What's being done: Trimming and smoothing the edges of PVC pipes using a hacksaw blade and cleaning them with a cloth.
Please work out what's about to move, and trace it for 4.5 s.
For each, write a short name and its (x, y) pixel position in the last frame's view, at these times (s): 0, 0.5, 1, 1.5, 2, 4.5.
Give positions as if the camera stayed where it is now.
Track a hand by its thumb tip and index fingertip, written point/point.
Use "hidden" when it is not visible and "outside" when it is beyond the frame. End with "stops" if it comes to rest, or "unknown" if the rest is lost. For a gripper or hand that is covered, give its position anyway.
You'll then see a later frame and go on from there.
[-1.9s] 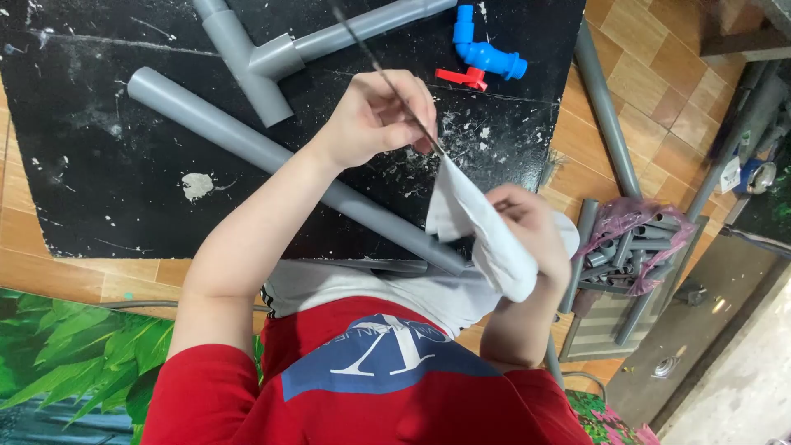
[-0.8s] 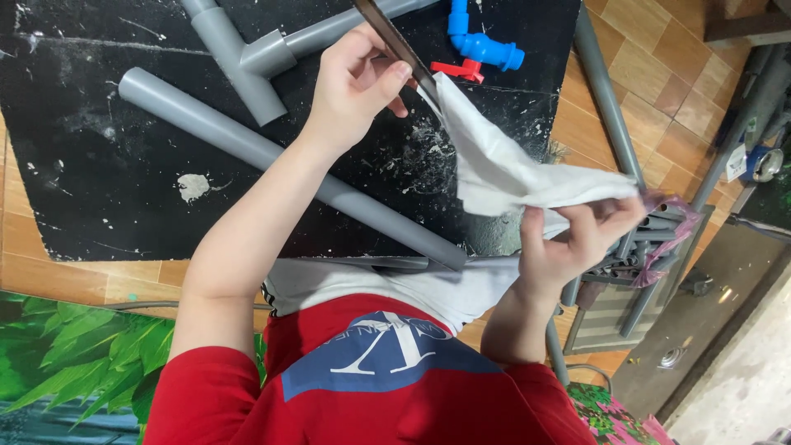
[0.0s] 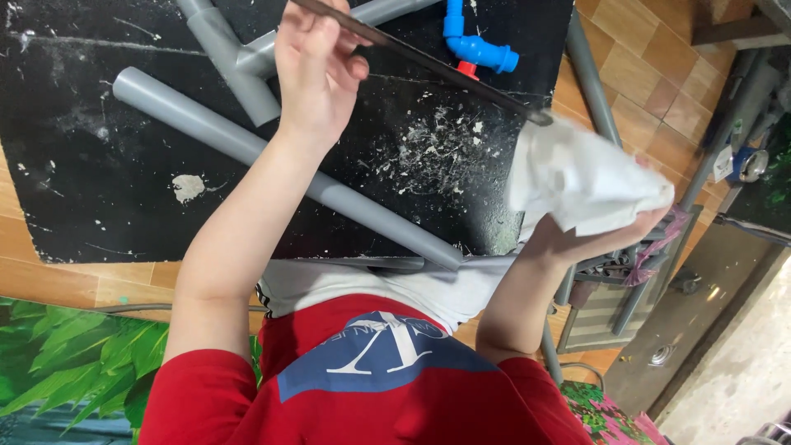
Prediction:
dark hacksaw blade: (402, 49) (419, 99) (465, 121) (459, 150) (445, 175) (440, 8)
white cloth: (581, 179) (592, 73) (543, 66) (526, 89) (514, 107) (437, 95)
left hand: (326, 26)/(327, 5) (410, 126)/(420, 109) (431, 163)/(427, 159) (438, 170)/(436, 163) (425, 186)/(428, 178) (375, 15)/outside
right hand: (637, 184)/(630, 166) (640, 135)/(648, 137) (591, 94)/(584, 88) unknown

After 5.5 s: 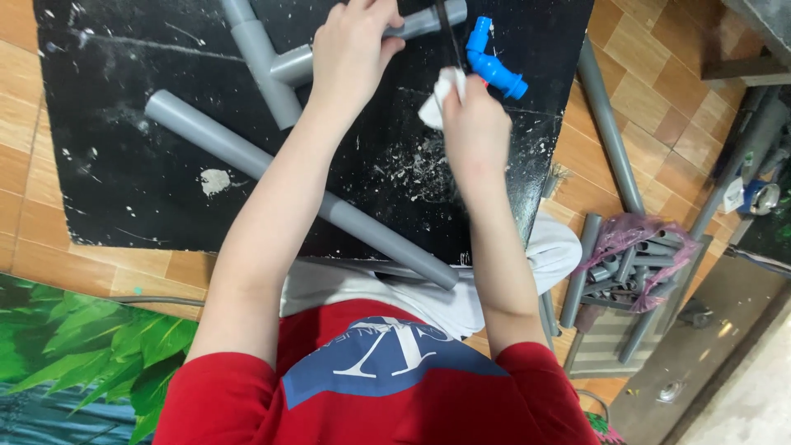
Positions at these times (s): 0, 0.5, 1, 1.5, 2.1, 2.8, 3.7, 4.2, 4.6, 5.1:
dark hacksaw blade: (444, 17) (441, 49) (440, 7) (437, 38) (430, 7) (443, 66) (430, 11) (438, 43) (434, 22) (429, 21)
white cloth: (440, 99) (442, 149) (435, 83) (436, 136) (427, 80) (447, 180) (428, 87) (446, 159) (434, 127) (431, 119)
right hand: (452, 89)/(464, 98) (453, 143)/(463, 147) (450, 71)/(458, 80) (448, 129)/(457, 130) (442, 67)/(451, 79) (460, 173)/(467, 177) (443, 70)/(449, 86) (460, 145)/(465, 151) (450, 115)/(455, 119) (446, 105)/(453, 117)

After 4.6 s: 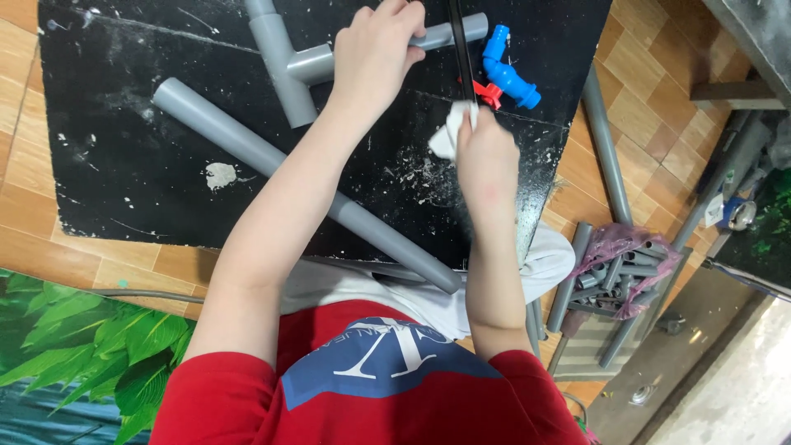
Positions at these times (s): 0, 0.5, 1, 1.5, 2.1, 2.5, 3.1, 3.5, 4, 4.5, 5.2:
dark hacksaw blade: (459, 27) (454, 26) (456, 21) (467, 81) (451, 9) (465, 63) outside outside (464, 7) (461, 13) (494, 44)
white cloth: (450, 131) (448, 123) (447, 111) (464, 197) (441, 91) (460, 182) (478, 76) (481, 84) (468, 90) (460, 87) (486, 147)
right hand: (467, 120)/(470, 125) (464, 110)/(469, 122) (464, 98)/(469, 107) (479, 185)/(482, 192) (459, 76)/(465, 91) (477, 171)/(480, 181) (497, 80)/(525, 51) (490, 89)/(508, 65) (478, 93)/(488, 67) (475, 91)/(482, 63) (500, 153)/(512, 129)

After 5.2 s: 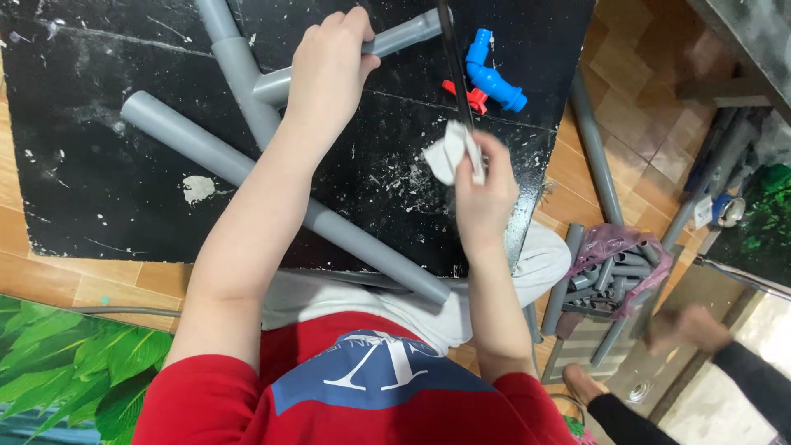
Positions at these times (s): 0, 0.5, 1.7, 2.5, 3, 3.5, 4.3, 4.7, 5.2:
dark hacksaw blade: (451, 49) (419, 6) outside outside outside outside outside outside outside
white cloth: (451, 153) (420, 95) (443, 146) (426, 103) (429, 107) (441, 120) (426, 98) (429, 85) (440, 86)
grey T-joint PVC pipe assembly: (272, 88) (271, 86) (277, 70) (264, 81) (289, 72) stops
left hand: (366, 61)/(366, 37) (370, 59)/(362, 37) (381, 45)/(370, 25) (364, 55)/(356, 26) unknown
right hand: (467, 158)/(475, 134) (435, 103)/(443, 69) (452, 153)/(460, 125) (441, 108)/(450, 81) (441, 114)/(450, 86) (451, 123)/(460, 96) (437, 99)/(444, 69) (443, 92)/(451, 60) (457, 95)/(465, 65)

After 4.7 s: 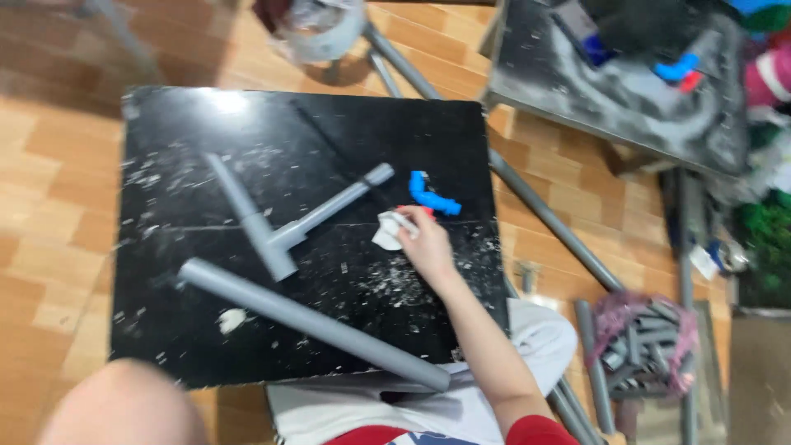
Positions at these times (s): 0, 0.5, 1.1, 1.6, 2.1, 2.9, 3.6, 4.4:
dark hacksaw blade: (342, 157) (353, 156) (361, 153) (354, 158) (408, 223) (342, 152) (355, 157) (362, 146)
white cloth: (391, 230) (395, 228) (399, 229) (388, 231) (449, 301) (383, 226) (391, 234) (396, 219)
left hand: (273, 402)/(275, 402) (369, 439)/outside (356, 221)/(356, 220) (352, 208)/(348, 197) stops
right hand: (402, 232)/(400, 212) (408, 231)/(407, 212) (409, 229)/(408, 211) (397, 229)/(399, 220) (458, 298)/(461, 285) (393, 222)/(396, 214) (402, 228)/(404, 220) (410, 215)/(413, 205)

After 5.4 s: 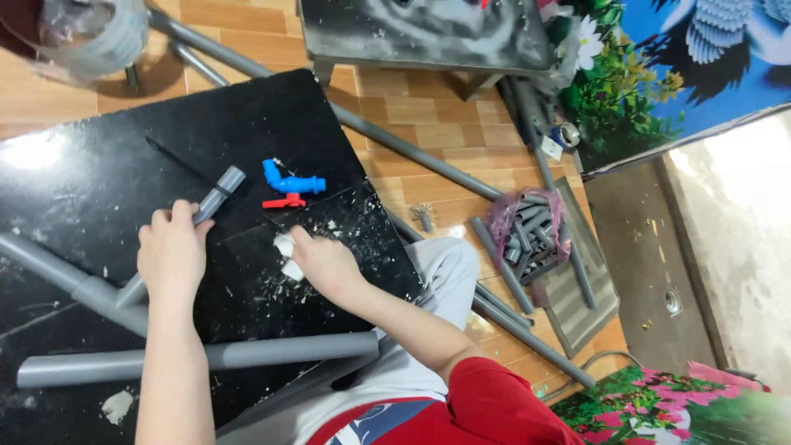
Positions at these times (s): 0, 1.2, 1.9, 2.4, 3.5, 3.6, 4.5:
dark hacksaw blade: (216, 185) (200, 149) (191, 158) (234, 179) (166, 147) (170, 148) (184, 154)
white cloth: (288, 255) (283, 229) (271, 230) (306, 251) (245, 215) (246, 215) (264, 218)
right hand: (294, 249)/(301, 239) (292, 221)/(292, 209) (278, 220)/(279, 213) (310, 243)/(318, 239) (248, 205)/(260, 204) (251, 205)/(261, 205) (268, 208)/(279, 204)

